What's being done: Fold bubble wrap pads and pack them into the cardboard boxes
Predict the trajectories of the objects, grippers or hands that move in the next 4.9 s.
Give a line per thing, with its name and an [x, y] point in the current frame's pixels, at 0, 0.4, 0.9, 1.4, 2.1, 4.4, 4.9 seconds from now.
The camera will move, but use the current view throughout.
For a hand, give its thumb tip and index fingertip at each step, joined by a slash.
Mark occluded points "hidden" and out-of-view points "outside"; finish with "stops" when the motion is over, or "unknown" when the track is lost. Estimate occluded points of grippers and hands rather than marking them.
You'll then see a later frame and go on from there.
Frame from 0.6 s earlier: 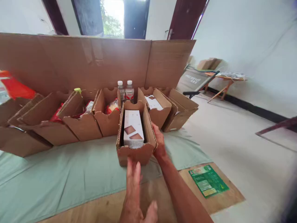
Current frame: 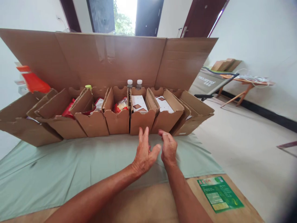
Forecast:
cardboard box with biscuit packet: [117, 111] [117, 111] [118, 144] [146, 164] [132, 166] [158, 133] [158, 133]
left hand: [160, 146]/[148, 128] [101, 192]/[105, 175] [74, 194]/[80, 178] [110, 183]/[103, 157] [93, 197]/[86, 175] [3, 177]/[14, 164] outside
right hand: [164, 132]/[159, 131] [125, 124]/[126, 107] [130, 170]/[122, 171] [170, 205]/[174, 181] [153, 186]/[153, 187] unknown

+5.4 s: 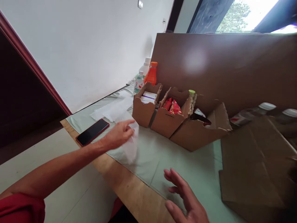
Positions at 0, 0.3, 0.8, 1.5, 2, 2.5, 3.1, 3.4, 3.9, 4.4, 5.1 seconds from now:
bubble wrap sheet: [128, 138] [180, 188] outside outside outside outside [211, 217] [210, 217] [207, 210] [209, 221] outside
left hand: [132, 129]/[136, 121] [172, 190]/[176, 168] [194, 222]/outside [177, 194]/[180, 191] [182, 170]/[184, 170] outside [179, 216]/[186, 197] outside outside outside outside/[172, 191]
right hand: [163, 199]/[168, 167] [203, 207]/[198, 193] outside outside outside outside outside outside outside outside outside

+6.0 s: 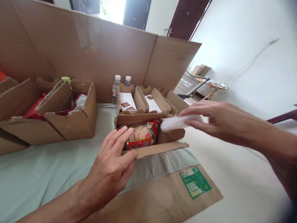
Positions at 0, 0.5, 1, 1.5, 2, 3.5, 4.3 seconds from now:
cardboard box with biscuit packet: [148, 135] [144, 132] [148, 139] [125, 160] [122, 159] [103, 105] [103, 105]
bubble wrap sheet: [181, 123] [161, 137] [161, 137] [161, 137] [161, 137] hidden hidden
left hand: [130, 153]/[137, 153] [125, 152]/[133, 137] [127, 156]/[115, 133] [74, 189]/[72, 156] [92, 182]/[79, 158] [103, 142]/[102, 130] [74, 203]/[86, 176]
right hand: [180, 118]/[180, 117] [167, 128]/[161, 124] [165, 150]/[165, 145] [148, 175]/[149, 168] [149, 184]/[152, 164] [126, 167]/[123, 161] [76, 122]/[74, 107]

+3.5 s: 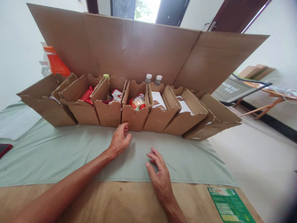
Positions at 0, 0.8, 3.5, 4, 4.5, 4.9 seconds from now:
bubble wrap sheet: hidden outside outside [97, 196] [117, 190] [120, 186]
left hand: [130, 135]/[129, 124] [105, 176]/[115, 159] [15, 127]/[17, 128] [102, 211]/[109, 190] [105, 193]/[116, 188] [103, 194]/[112, 189]
right hand: [149, 162]/[146, 156] [114, 112]/[114, 100] unknown

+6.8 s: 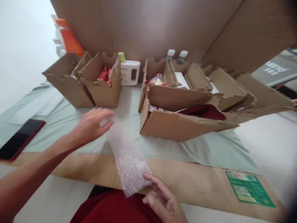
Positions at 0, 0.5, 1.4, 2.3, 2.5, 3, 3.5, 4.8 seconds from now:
cardboard box with dark red pouch: [185, 115] [185, 115] [185, 115] [185, 115] [185, 115] [185, 115] [181, 120] [173, 136]
bubble wrap sheet: [128, 158] [120, 139] [123, 147] [126, 148] [123, 159] [135, 171] [237, 109] [168, 146]
left hand: [112, 123]/[114, 118] [113, 164]/[119, 153] [113, 162]/[119, 152] [110, 160]/[112, 153] [117, 164]/[119, 153] [131, 173]/[128, 169] [159, 122]/[169, 122] [146, 147]/[140, 135]
right hand: [150, 192]/[143, 176] [139, 190]/[139, 161] [135, 160]/[127, 156] [133, 156]/[128, 151] [130, 166]/[124, 162] [148, 176]/[146, 171] [261, 111]/[245, 113] [194, 155]/[191, 147]

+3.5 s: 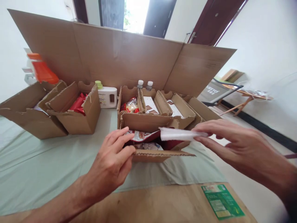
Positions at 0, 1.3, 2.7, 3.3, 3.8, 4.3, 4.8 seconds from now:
cardboard box with dark red pouch: [153, 139] [151, 157] [115, 161] [109, 135] [101, 135] [94, 129] [104, 114]
bubble wrap sheet: [181, 134] [104, 104] stops
left hand: [127, 150]/[136, 149] [118, 179]/[114, 163] [79, 183]/[84, 155] unknown
right hand: [193, 136]/[189, 135] [165, 176]/[163, 167] [125, 191]/[126, 187] [113, 173]/[116, 159] [108, 178]/[117, 154] [105, 165]/[114, 144] [109, 158]/[115, 142]

